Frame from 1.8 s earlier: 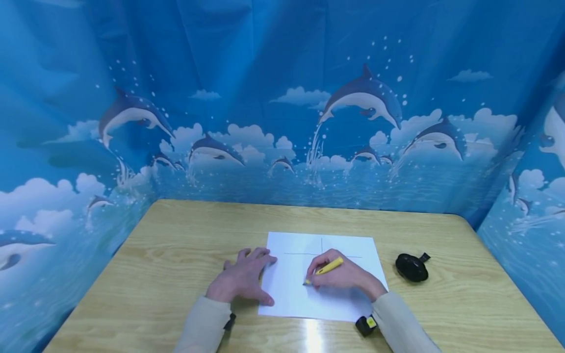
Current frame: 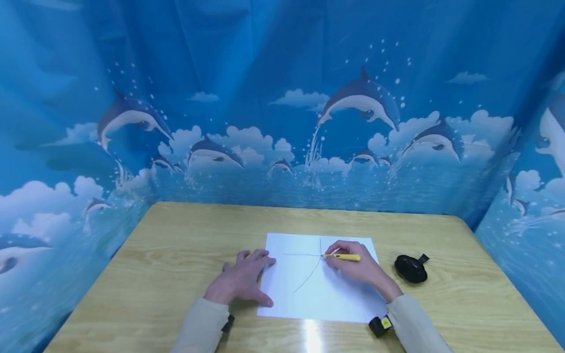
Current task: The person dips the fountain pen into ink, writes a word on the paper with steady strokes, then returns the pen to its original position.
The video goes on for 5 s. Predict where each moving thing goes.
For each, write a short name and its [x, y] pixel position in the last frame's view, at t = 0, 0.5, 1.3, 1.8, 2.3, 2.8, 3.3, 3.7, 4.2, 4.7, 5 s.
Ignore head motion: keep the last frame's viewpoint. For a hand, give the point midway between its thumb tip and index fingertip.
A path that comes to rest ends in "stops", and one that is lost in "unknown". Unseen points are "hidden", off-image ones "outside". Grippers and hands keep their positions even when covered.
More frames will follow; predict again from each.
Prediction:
yellow fountain pen: [342, 257] [342, 256] [342, 256] [342, 257] [342, 257] [343, 257] [345, 258] [346, 260] [348, 262] stops
right hand: [326, 257] [327, 257] [325, 257] [327, 258] [327, 258] [327, 259] [329, 262] [330, 263] [332, 265] stops

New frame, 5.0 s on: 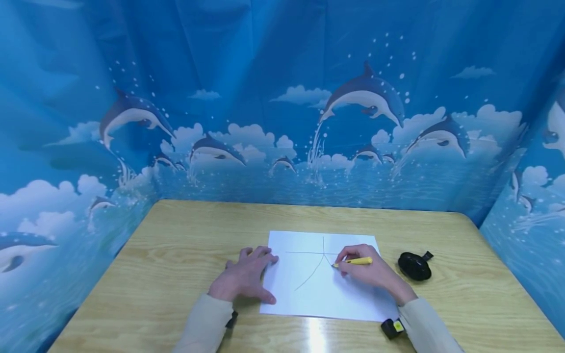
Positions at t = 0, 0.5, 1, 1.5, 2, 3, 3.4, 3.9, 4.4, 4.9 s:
yellow fountain pen: [354, 262] [356, 264] [357, 267] [360, 270] [363, 272] [368, 277] [370, 278] [372, 279] [373, 278] [380, 266]
right hand: [336, 266] [338, 269] [340, 272] [343, 276] [345, 280] [350, 286] [353, 288] [354, 290] [355, 287] [360, 265]

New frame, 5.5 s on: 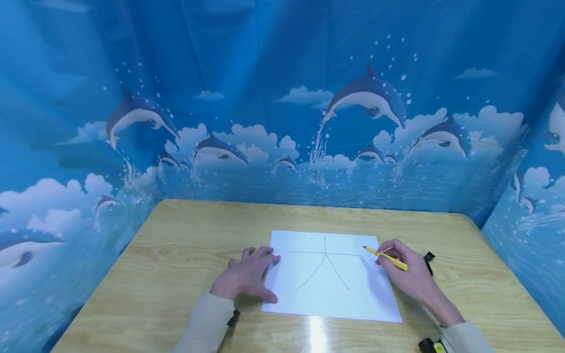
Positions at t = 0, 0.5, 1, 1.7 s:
yellow fountain pen: [387, 258] [382, 251] [395, 259] [440, 263]
right hand: [377, 253] [382, 257] [395, 258] [439, 262]

